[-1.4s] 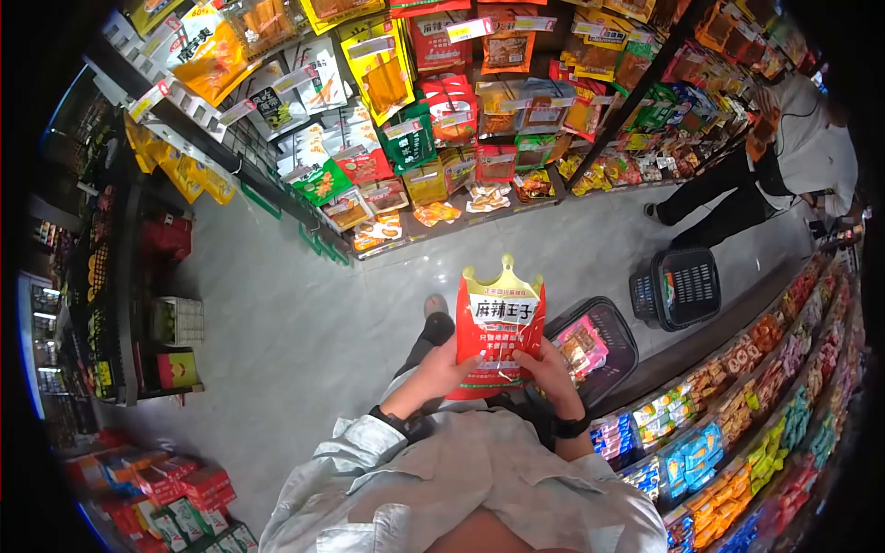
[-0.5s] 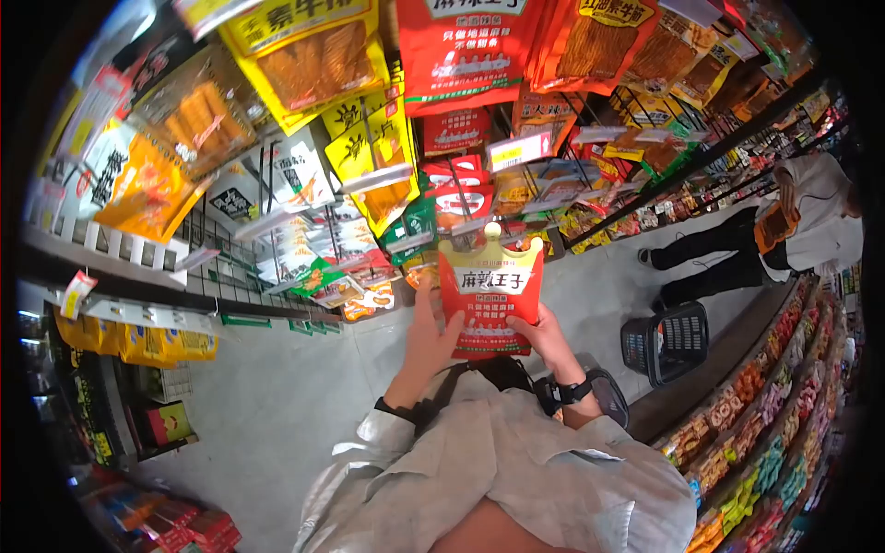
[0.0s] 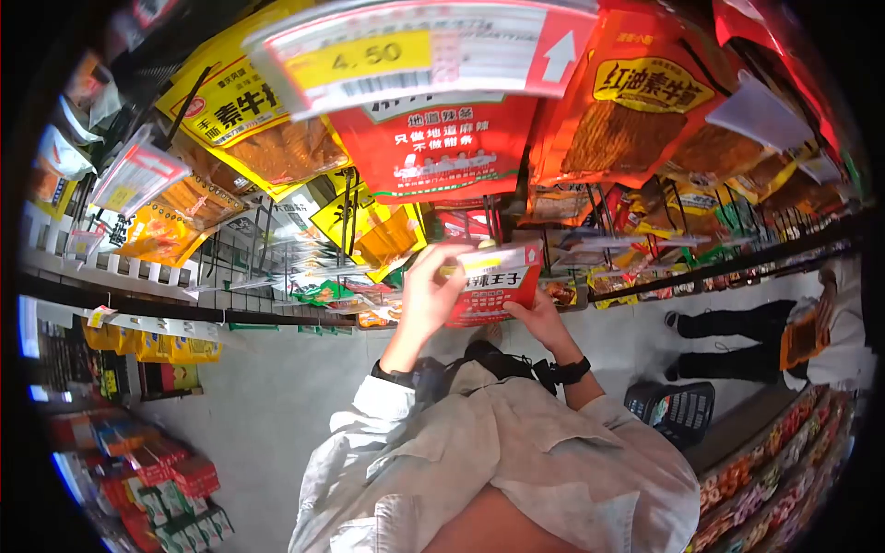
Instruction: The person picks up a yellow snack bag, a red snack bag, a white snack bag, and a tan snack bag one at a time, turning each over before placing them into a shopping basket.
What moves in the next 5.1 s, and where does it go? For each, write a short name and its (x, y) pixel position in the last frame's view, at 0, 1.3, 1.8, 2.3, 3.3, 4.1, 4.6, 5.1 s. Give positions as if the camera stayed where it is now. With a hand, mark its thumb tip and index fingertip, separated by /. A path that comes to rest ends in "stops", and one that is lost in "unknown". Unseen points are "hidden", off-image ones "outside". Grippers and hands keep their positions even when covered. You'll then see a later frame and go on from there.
red crown-topped snack bag: (494, 286) (497, 263) (500, 250) hidden hidden (474, 185) stops
left hand: (464, 269)/(461, 252) (473, 249)/(478, 239) (472, 234)/(469, 232) (461, 201)/(462, 189) (370, 392)/(370, 389) (360, 438)/(363, 437) (391, 490)/(391, 487) (326, 442)/(326, 438)
right hand: (507, 305)/(507, 286) (510, 278)/(507, 264) (516, 261)/(517, 242) (484, 258)/(500, 228) (473, 278)/(466, 265) (503, 389)/(504, 393) (436, 373)/(438, 373) (373, 338)/(373, 338)

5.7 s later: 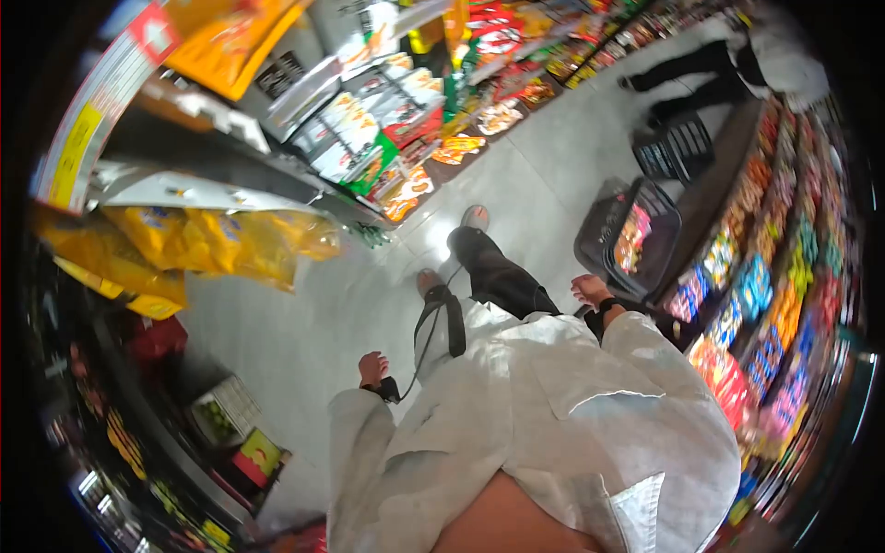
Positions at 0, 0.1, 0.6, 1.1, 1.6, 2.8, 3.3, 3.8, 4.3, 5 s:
pink snack bag: (636, 228) (636, 228) (636, 228) (636, 228) (636, 228) (633, 215) (685, 195) (685, 199) (630, 209) (698, 224)
left hand: (376, 350)/(381, 350) (373, 348)/(377, 349) (446, 291)/(444, 292) (470, 324)/(469, 328) (542, 243)/(537, 247) (595, 367)/(590, 372) (610, 257)/(604, 264) (696, 188)/(689, 181) (640, 231)/(629, 210) (720, 246)/(715, 219)
right hand: (572, 281)/(570, 282) (579, 304)/(576, 303) (589, 337)/(585, 338) (615, 334)/(611, 336) (635, 301)/(632, 304) (625, 216)/(621, 215) (694, 217)/(689, 211) (698, 226)/(681, 215) (673, 213)/(656, 210) (709, 227)/(697, 218)

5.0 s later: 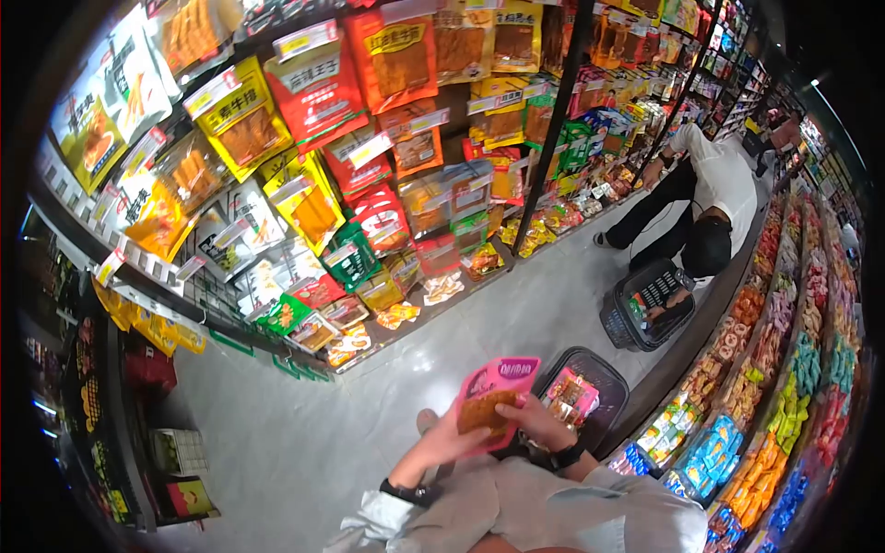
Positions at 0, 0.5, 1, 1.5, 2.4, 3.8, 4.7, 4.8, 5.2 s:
pink snack bag: (494, 404) (484, 409) (445, 431) (424, 438) (516, 317) (585, 137) (608, 95) stops
left hand: (487, 431)/(489, 398) (484, 445)/(473, 412) (421, 477)/(422, 460) (396, 468)/(401, 459) (487, 358)/(483, 349) (574, 142)/(575, 123) (607, 107)/(605, 90) stops
right hand: (497, 408)/(488, 396) (496, 412)/(484, 403) (457, 434)/(451, 418) (437, 450)/(436, 432) (530, 320)/(530, 310) (602, 142)/(598, 144) (615, 97)/(611, 96) stops

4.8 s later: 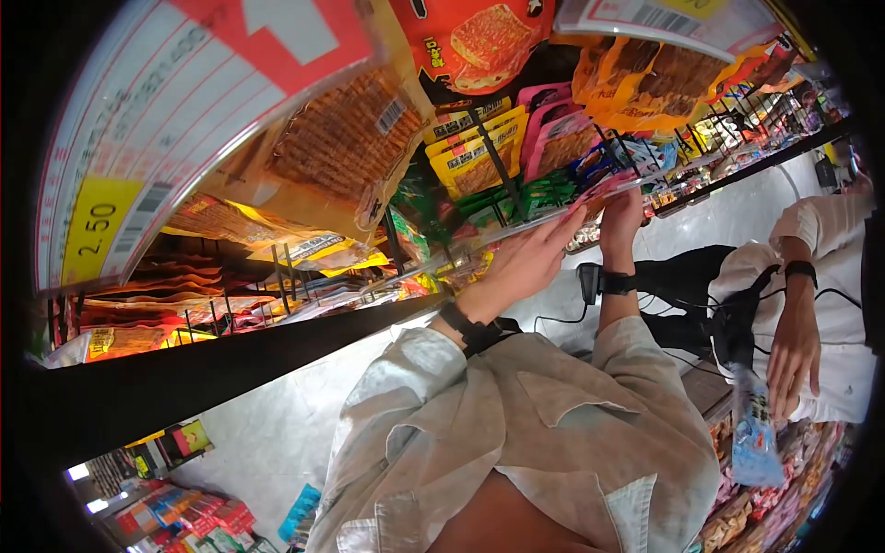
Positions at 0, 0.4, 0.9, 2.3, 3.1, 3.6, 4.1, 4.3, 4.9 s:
pink snack bag: (603, 192) (603, 190) (563, 149) hidden hidden hidden hidden hidden hidden
left hand: (560, 254)/(581, 207) (562, 246)/(581, 200) (522, 275)/(531, 236) outside unknown
right hand: (632, 181)/(619, 176) (635, 177)/(622, 171) (598, 130)/(597, 127) (134, 532)/(126, 529) unknown

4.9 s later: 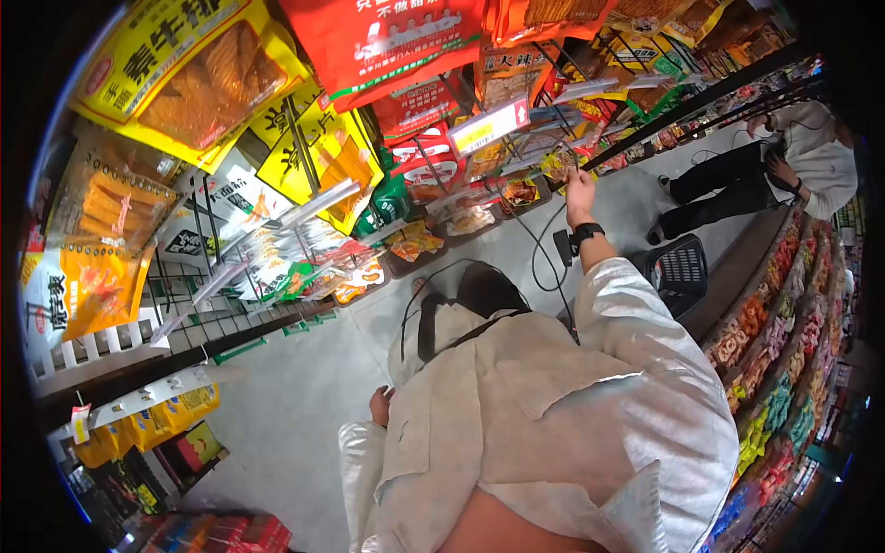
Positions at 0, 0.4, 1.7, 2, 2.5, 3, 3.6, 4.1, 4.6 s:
white snack bag with black label: hidden hidden hidden hidden hidden hidden (573, 380) (567, 356) (586, 361)
left hand: (386, 388)/(386, 382) (406, 383)/(402, 376) (375, 377)/(374, 371) (348, 365)/(349, 365) (391, 384)/(390, 381) (435, 421)/(431, 416) (422, 433)/(419, 427) (393, 511)/(390, 511) (374, 487)/(375, 484)
right hand: (571, 167)/(566, 178) (558, 173)/(556, 177) (553, 332)/(550, 333) (504, 436)/(500, 437) (500, 472)/(497, 469) (517, 474)/(512, 473) (554, 414)/(547, 416) (553, 362)/(551, 356) (571, 372)/(572, 370)

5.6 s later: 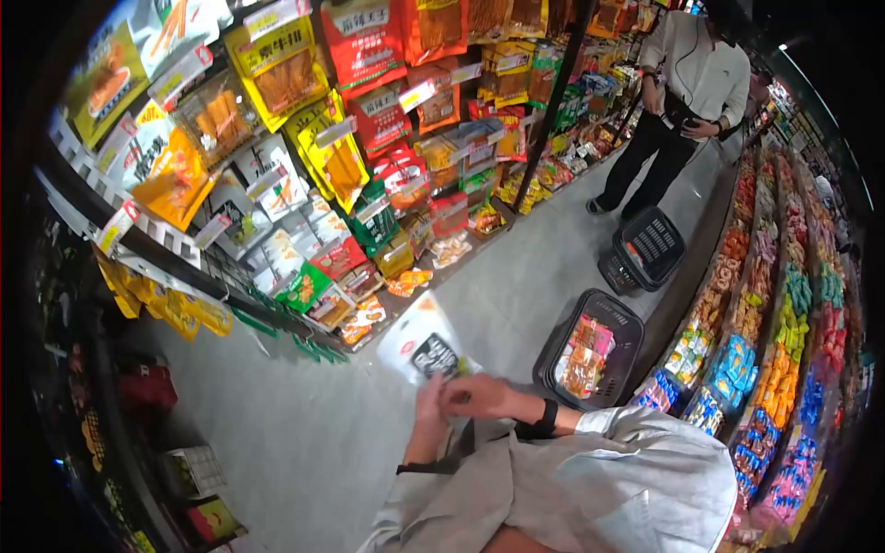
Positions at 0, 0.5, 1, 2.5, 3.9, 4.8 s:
white snack bag with black label: (426, 351) (478, 366) (508, 378) (449, 469) (572, 343) (497, 445)
left hand: (437, 377)/(453, 373) (467, 388)/(477, 372) (496, 411)/(498, 397) (441, 479)/(447, 465) (572, 369)/(565, 365) (514, 462)/(504, 449)
right hand: (451, 412)/(448, 405) (508, 369)/(501, 347) (533, 380)/(518, 374) (472, 486)/(464, 471) (584, 348)/(566, 339) (507, 425)/(493, 428)

